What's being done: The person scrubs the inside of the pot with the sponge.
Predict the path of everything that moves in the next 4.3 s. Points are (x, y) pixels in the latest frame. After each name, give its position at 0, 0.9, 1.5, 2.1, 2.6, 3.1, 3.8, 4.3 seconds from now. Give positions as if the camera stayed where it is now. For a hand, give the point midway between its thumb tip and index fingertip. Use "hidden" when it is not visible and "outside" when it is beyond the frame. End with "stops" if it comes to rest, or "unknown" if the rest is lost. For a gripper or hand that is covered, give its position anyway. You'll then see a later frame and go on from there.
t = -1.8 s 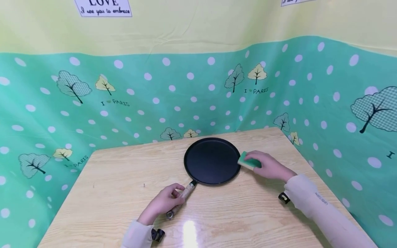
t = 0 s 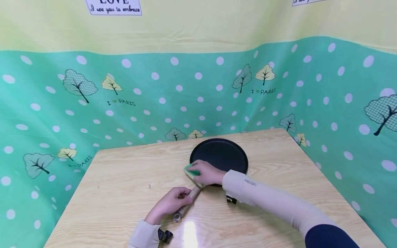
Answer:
green and yellow sponge: (194, 174) (205, 144) (224, 139) (239, 144) (246, 159) (243, 174) (217, 184) (199, 177)
right hand: (187, 173) (199, 145) (220, 143) (236, 152) (243, 167) (238, 179) (215, 188) (195, 179)

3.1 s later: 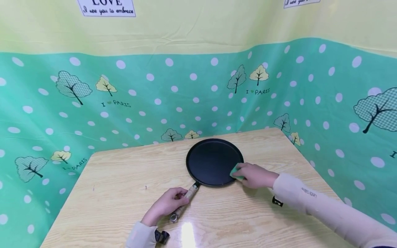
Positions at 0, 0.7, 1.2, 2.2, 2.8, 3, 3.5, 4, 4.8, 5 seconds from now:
green and yellow sponge: (238, 173) (213, 183) (195, 177) (191, 156) (209, 141) (219, 141) (236, 150) (236, 174) (201, 180) (193, 175)
right hand: (234, 178) (211, 188) (191, 179) (183, 153) (206, 145) (217, 145) (234, 156) (234, 178) (197, 183) (188, 177)

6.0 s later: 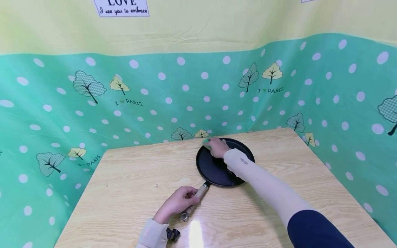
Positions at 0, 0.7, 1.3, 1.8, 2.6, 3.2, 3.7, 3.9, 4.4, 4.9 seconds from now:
green and yellow sponge: (208, 144) (237, 141) (254, 158) (251, 176) (216, 180) (203, 159) (213, 147) (221, 145) (238, 150) (247, 166)
right hand: (205, 146) (234, 146) (250, 163) (247, 182) (212, 183) (201, 163) (211, 149) (219, 148) (236, 153) (244, 169)

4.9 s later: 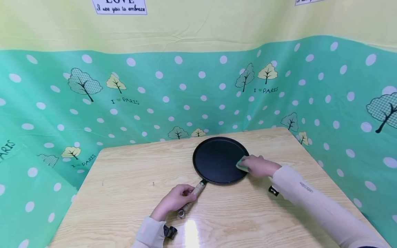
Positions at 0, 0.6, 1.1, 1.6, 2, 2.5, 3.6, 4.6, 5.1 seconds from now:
green and yellow sponge: (243, 164) (235, 177) (214, 175) (201, 162) (202, 151) (219, 144) (242, 168) (213, 175) (200, 160)
right hand: (241, 167) (232, 182) (212, 181) (198, 168) (199, 154) (217, 146) (240, 172) (210, 181) (196, 166)

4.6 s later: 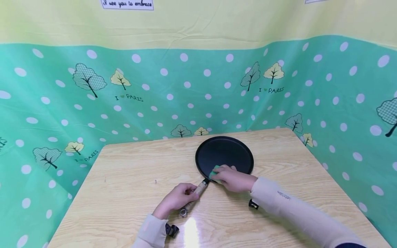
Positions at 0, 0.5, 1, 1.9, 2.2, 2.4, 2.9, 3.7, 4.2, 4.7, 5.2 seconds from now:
green and yellow sponge: (216, 174) (203, 160) (207, 147) (242, 157) (244, 167) (240, 173) (215, 174) (207, 148) (234, 147) (245, 162) (239, 174)
right hand: (213, 181) (198, 165) (206, 152) (240, 160) (241, 170) (235, 179) (212, 180) (204, 150) (231, 149) (242, 165) (237, 182)

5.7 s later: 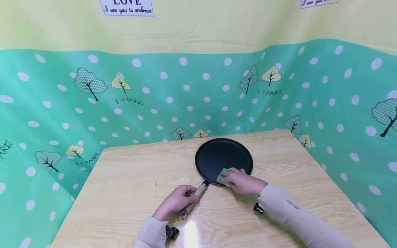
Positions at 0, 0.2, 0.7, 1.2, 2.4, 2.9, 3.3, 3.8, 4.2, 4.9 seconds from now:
green and yellow sponge: (224, 176) (222, 176) (210, 165) (208, 152) (240, 159) (234, 173) (215, 171) (207, 156) (222, 148) (241, 160)
right hand: (221, 183) (220, 182) (206, 171) (204, 156) (238, 162) (231, 178) (211, 177) (204, 160) (218, 150) (238, 163)

